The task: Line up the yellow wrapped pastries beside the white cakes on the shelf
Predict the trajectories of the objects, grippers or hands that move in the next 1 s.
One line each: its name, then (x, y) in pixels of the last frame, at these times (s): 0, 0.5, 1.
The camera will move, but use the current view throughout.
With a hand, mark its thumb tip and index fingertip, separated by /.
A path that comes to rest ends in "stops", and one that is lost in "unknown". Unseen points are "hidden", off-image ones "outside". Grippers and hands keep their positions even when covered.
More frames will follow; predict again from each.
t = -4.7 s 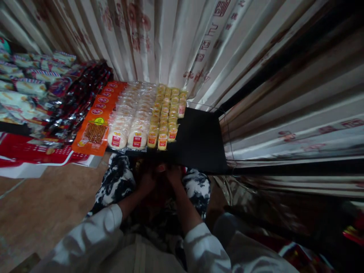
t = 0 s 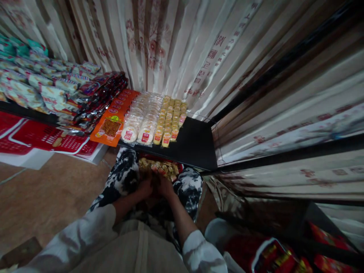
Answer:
right hand: (157, 181)/(156, 173) (159, 180)/(160, 174) (173, 173)/(172, 166)

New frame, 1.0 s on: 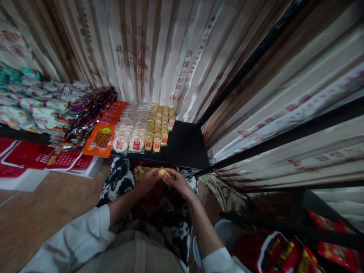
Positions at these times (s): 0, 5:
yellow wrapped pastry: (163, 173) (171, 127)
left hand: (161, 175)/(162, 171) (147, 170)/(151, 169)
right hand: (164, 176)/(164, 170) (152, 170)/(152, 172)

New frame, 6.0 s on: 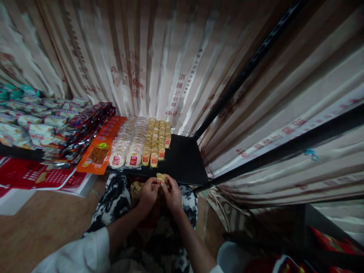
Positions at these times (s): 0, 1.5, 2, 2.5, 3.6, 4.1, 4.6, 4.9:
yellow wrapped pastry: (161, 178) (169, 143) stops
left hand: (156, 185)/(160, 182) (173, 153)/(169, 148) (171, 153)/(168, 148) (173, 156)/(171, 150) (139, 208)/(142, 202) (142, 203)/(141, 198) (141, 206)/(151, 195) (153, 204)/(159, 194)
right hand: (164, 183)/(164, 175) (169, 147)/(170, 143) (168, 147)/(169, 143) (170, 149)/(171, 145) (147, 207)/(144, 198) (147, 203)/(144, 200) (157, 193)/(158, 195) (162, 192)/(163, 191)

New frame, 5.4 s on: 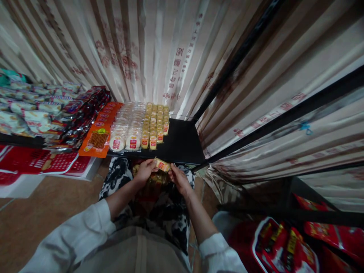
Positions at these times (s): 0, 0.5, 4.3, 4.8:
yellow wrapped pastry: (162, 165) (168, 155) (168, 132) (168, 132)
left hand: (158, 161)/(159, 163) (163, 157)/(165, 157) (154, 170)/(156, 169) (153, 174)/(156, 172)
right hand: (170, 164)/(170, 170) (171, 157)/(174, 153) (157, 173)/(156, 171) (160, 172)/(160, 169)

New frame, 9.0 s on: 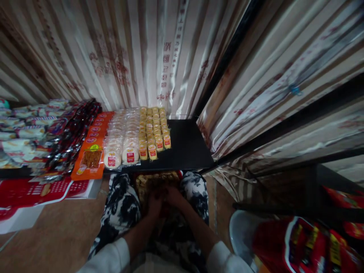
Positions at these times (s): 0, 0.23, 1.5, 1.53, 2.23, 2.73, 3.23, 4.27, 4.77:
yellow wrapped pastry: hidden hidden (171, 165) (171, 164) (161, 149) stops
right hand: (165, 193)/(160, 192) (165, 193)/(160, 189) (172, 171)/(171, 165) (172, 169)/(171, 163) (163, 152)/(163, 147) (163, 152)/(164, 149) (167, 156)/(166, 153) (157, 203)/(155, 198) (155, 201)/(153, 197)

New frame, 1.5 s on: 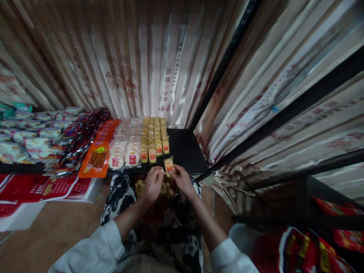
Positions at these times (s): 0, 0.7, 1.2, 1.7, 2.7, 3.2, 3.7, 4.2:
yellow wrapped pastry: (169, 167) (161, 154) stops
left hand: (161, 171)/(165, 174) (162, 164)/(164, 161) (161, 165)/(164, 161) (159, 173)/(164, 173) unknown
right hand: (170, 171)/(169, 166) (162, 157)/(163, 152) (162, 156)/(163, 154) (165, 159)/(165, 157) (154, 206)/(152, 202) (152, 204)/(151, 200) (159, 200)/(155, 192) (163, 194)/(158, 196)

